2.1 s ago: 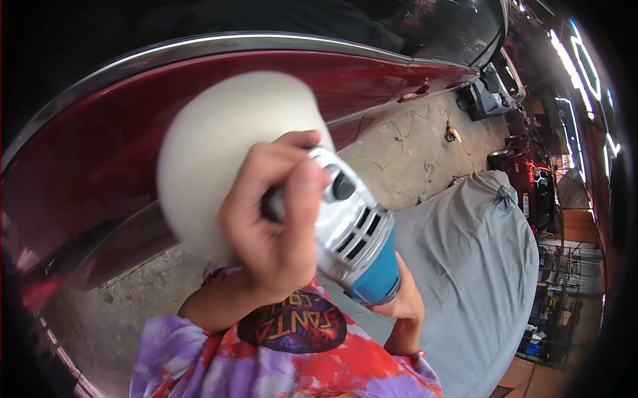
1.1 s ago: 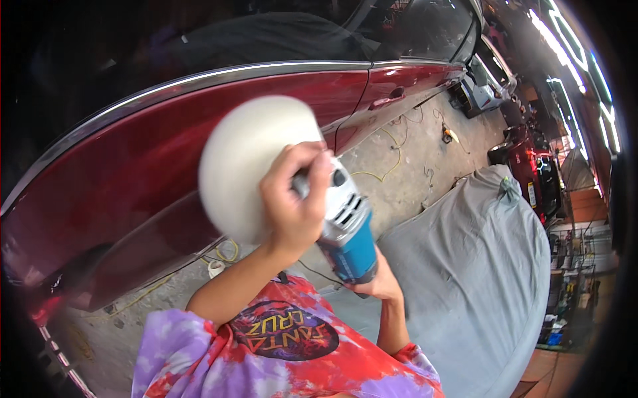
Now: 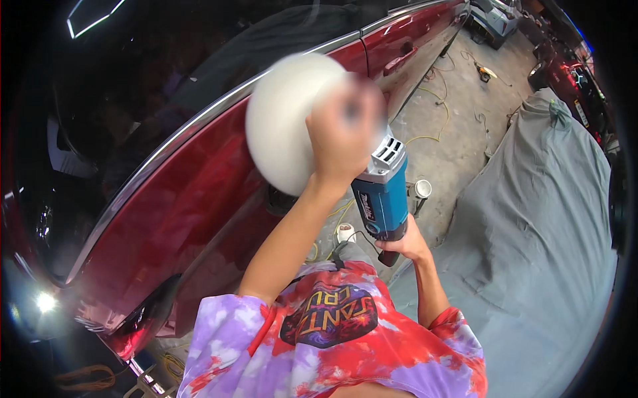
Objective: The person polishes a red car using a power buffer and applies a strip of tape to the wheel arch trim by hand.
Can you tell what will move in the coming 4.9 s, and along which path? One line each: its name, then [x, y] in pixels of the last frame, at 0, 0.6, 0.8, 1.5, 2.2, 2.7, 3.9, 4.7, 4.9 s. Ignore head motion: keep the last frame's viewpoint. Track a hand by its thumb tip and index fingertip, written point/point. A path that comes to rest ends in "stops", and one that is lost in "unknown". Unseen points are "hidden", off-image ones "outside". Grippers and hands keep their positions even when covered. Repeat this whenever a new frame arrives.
blue power buffer with white pad: [359, 159] [225, 301] [259, 250] [308, 189] [297, 212] [346, 151] [259, 263] [350, 169] [337, 179]
left hand: [365, 96]/[364, 107] [174, 326]/[187, 323] [223, 257]/[229, 255] [341, 167]/[339, 169] [314, 193]/[315, 199] [372, 115]/[370, 115] [248, 267]/[255, 268] [389, 139]/[381, 143] [380, 149]/[372, 153]
right hand: [375, 248]/[377, 209] [315, 308]/[297, 267] [343, 285]/[333, 238] [337, 272]/[338, 235] [323, 282]/[327, 241] [353, 239]/[359, 201] [310, 302]/[304, 259] [358, 253]/[358, 231] [350, 258]/[349, 238]

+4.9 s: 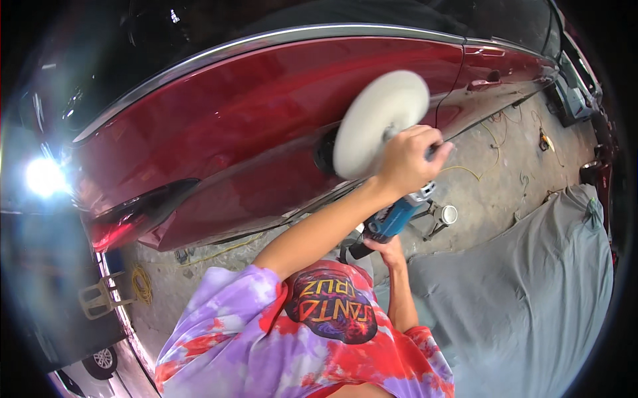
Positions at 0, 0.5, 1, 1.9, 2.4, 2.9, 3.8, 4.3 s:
blue power buffer with white pad: [389, 159] [218, 276] [260, 291] [246, 326] [222, 283] [257, 265] [257, 260] [257, 260]
left hand: [446, 147]/[436, 147] [229, 268]/[233, 262] [250, 303]/[260, 267] [259, 343]/[271, 319] [231, 294]/[226, 282] [259, 273]/[259, 264] [243, 267]/[245, 257] [228, 301]/[231, 292]
right hand: [363, 243]/[370, 224] [280, 284]/[289, 244] [277, 312]/[294, 276] [226, 320]/[233, 310] [235, 327]/[249, 324] [248, 327]/[258, 324] [247, 322]/[254, 319] [246, 326]/[257, 328]

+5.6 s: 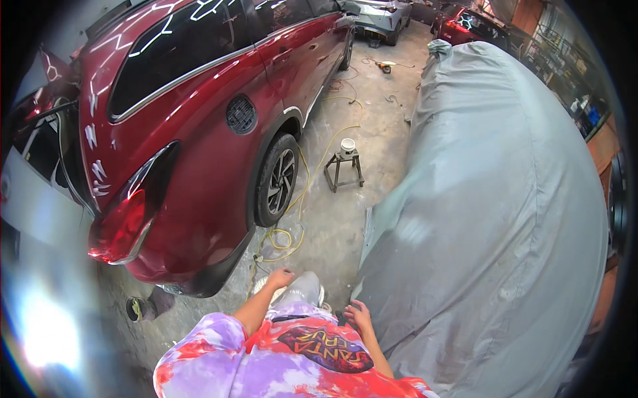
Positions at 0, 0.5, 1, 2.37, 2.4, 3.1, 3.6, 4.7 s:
strip of white masking tape: [298, 113] [298, 113] [298, 113] [298, 111] [299, 110] [300, 112] [302, 117] [362, 75]
left hand: [296, 275]/[292, 272] [288, 184]/[289, 187] [275, 123]/[277, 128] [276, 132]/[278, 134] [276, 132]/[278, 133] [319, 110]/[316, 111] [348, 121]/[344, 122] [374, 81]/[371, 80]
right hand: [348, 306]/[352, 300] [363, 261]/[367, 257] [384, 220]/[385, 218] [384, 149]/[386, 150] [384, 152]/[385, 153] [380, 157]/[381, 157] [388, 176]/[390, 175] [378, 91]/[372, 81]

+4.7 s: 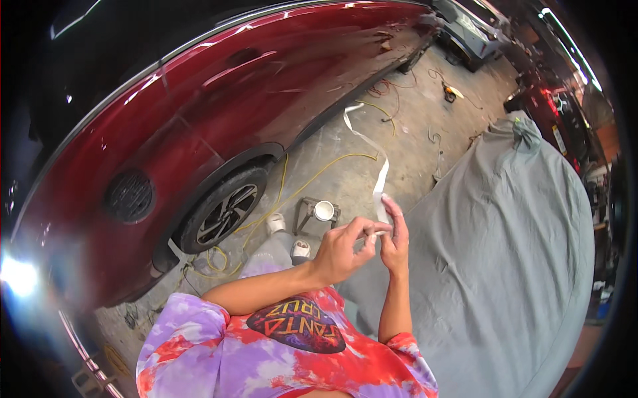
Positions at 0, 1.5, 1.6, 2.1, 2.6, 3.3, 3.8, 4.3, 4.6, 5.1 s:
strip of white masking tape: [384, 164] [182, 290] [176, 296] [136, 338] outside [150, 355] [139, 376] [113, 364] [102, 360] [101, 350]
left hand: [372, 236]/[371, 226] [162, 334]/[163, 334] [150, 343]/[150, 343] outside unknown
right hand: [382, 227]/[386, 199] [209, 228]/[203, 220] [215, 225]/[210, 216] [201, 235]/[198, 233] [182, 287]/[182, 284] [195, 279]/[185, 276] [166, 292]/[162, 286] [123, 348]/[125, 341] [106, 355]/[104, 341] [108, 352]/[111, 349]

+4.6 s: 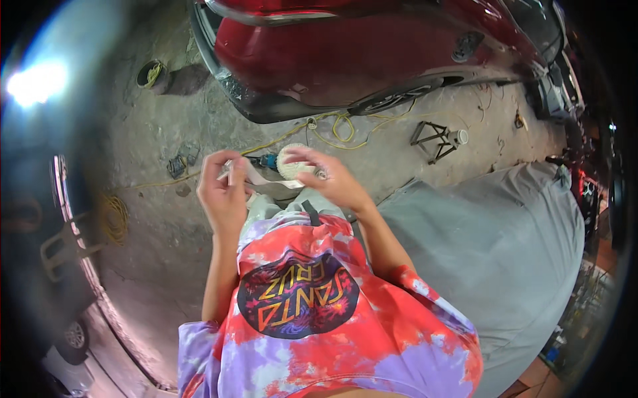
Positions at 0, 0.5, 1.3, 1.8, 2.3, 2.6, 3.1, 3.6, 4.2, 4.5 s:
strip of white masking tape: [269, 182] [275, 164] [239, 105] [242, 84] [249, 85] [250, 87] [240, 80] [244, 83] [250, 85] [240, 111]
left hand: [236, 158]/[232, 154] [249, 156]/[245, 152] [219, 92]/[220, 90] [222, 68]/[221, 63] [224, 67]/[225, 63] [228, 65]/[226, 61] [216, 61]/[216, 56] [215, 66]/[216, 61] [224, 67]/[224, 64] [210, 96]/[211, 91]
right hand: [299, 171]/[292, 149] [287, 169]/[286, 167] [255, 118]/[250, 111] [254, 106]/[248, 97] [266, 105]/[259, 99] [262, 107]/[260, 103] [257, 102]/[257, 96] [259, 102]/[255, 97] [270, 101]/[263, 97] [259, 130]/[256, 123]

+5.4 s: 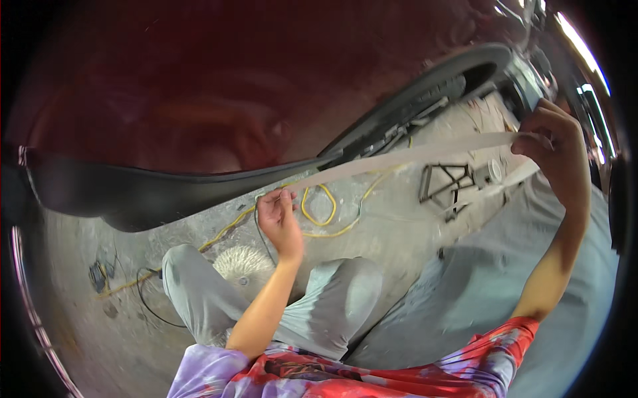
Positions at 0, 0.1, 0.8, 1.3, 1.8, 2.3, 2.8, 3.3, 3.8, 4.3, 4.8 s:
strip of white masking tape: [409, 155] [416, 134] [381, 148] [372, 221] [398, 222] [371, 261] [379, 224] [477, 242] [514, 150] [495, 73] [499, 54]
left hand: [285, 193]/[283, 192] [288, 190]/[286, 190] [130, 257]/[128, 257] [129, 331]/[123, 333] [419, 226]/[403, 174] [313, 318]/[305, 299] [268, 322]/[256, 299] [426, 327]/[467, 261] [490, 156]/[482, 151] [503, 71]/[494, 68] [507, 61]/[514, 55]
right hand: [518, 144]/[527, 135] [515, 107]/[524, 102] [503, 147]/[498, 130] [495, 189]/[482, 172] [429, 220]/[414, 218] [445, 188]/[430, 171] [466, 141]/[465, 128] [464, 320]/[453, 323] [544, 137]/[547, 130] [506, 72]/[506, 68] [498, 60]/[500, 57]

